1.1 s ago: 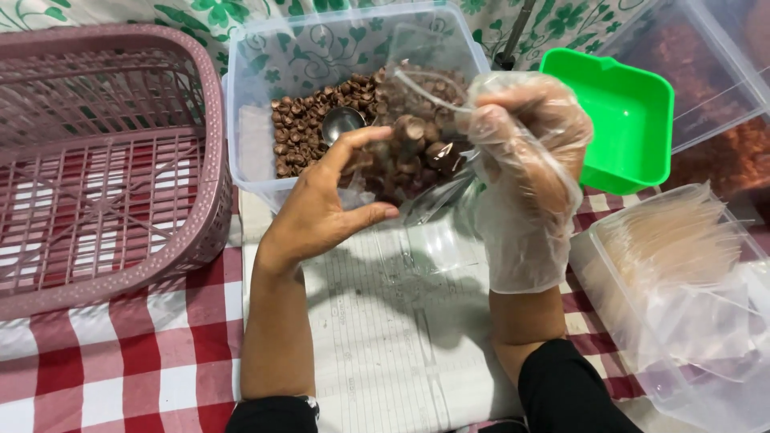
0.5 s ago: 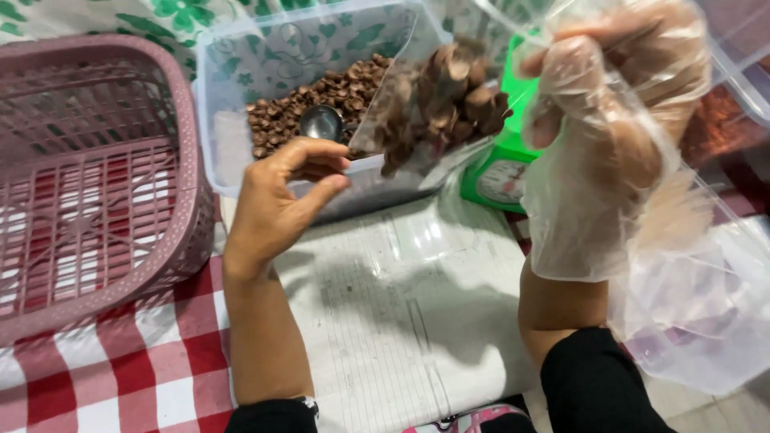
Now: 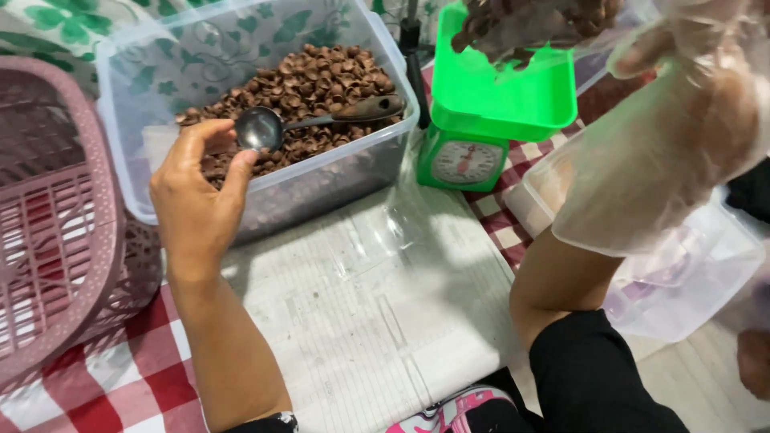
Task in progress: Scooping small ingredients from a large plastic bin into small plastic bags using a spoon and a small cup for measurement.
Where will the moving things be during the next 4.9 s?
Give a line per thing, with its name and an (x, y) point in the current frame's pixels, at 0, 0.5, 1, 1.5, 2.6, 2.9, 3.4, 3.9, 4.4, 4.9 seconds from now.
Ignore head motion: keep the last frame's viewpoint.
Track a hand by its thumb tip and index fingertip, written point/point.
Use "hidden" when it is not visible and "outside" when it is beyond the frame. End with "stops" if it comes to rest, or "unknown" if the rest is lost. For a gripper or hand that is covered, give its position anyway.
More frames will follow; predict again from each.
clear plastic bag of brown cereal: (535, 24) (507, 50) (498, 82) (498, 82) (497, 79) (500, 68) (572, 24) (369, 95) (265, 167) (274, 157)
left hand: (248, 151)/(232, 126) (252, 146)/(234, 126) (251, 149)/(231, 132) (248, 150)/(231, 132) (253, 153)/(233, 132) (253, 153)/(234, 131) (252, 151)/(237, 132) (270, 172)/(197, 101) (293, 181)/(262, 136) (287, 174)/(263, 134)
right hand: (543, 18)/(559, 25) (560, 38)/(568, 48) (533, 114)/(557, 93) (595, 131)/(613, 112) (516, 142)/(525, 115) (548, 91)/(548, 96) (675, 26)/(675, 45) (505, 122)/(535, 127) (304, 152)/(301, 148) (317, 148)/(312, 142)

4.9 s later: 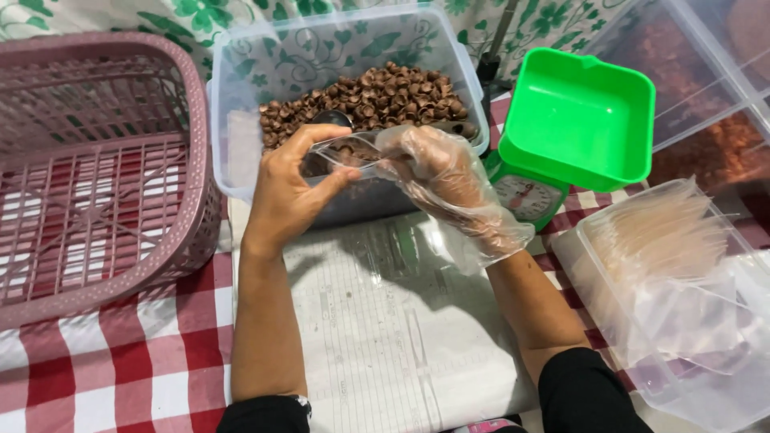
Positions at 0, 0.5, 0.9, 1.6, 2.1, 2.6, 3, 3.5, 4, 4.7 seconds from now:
left hand: (361, 171)/(349, 131) (365, 171)/(345, 121) (371, 170)/(347, 116) (357, 165)/(349, 117) (332, 143)/(353, 122) (330, 144)/(354, 124) (328, 145)/(351, 114) (324, 144)/(342, 103) (323, 152)/(341, 104) (333, 136)/(343, 95)
right hand: (391, 153)/(388, 147) (379, 143)/(413, 163) (381, 156)/(396, 154) (377, 160)/(385, 150) (380, 163)/(386, 150) (384, 164)/(390, 156) (384, 159)/(398, 165) (383, 157)/(410, 169) (384, 152)/(410, 168) (385, 137)/(415, 161)

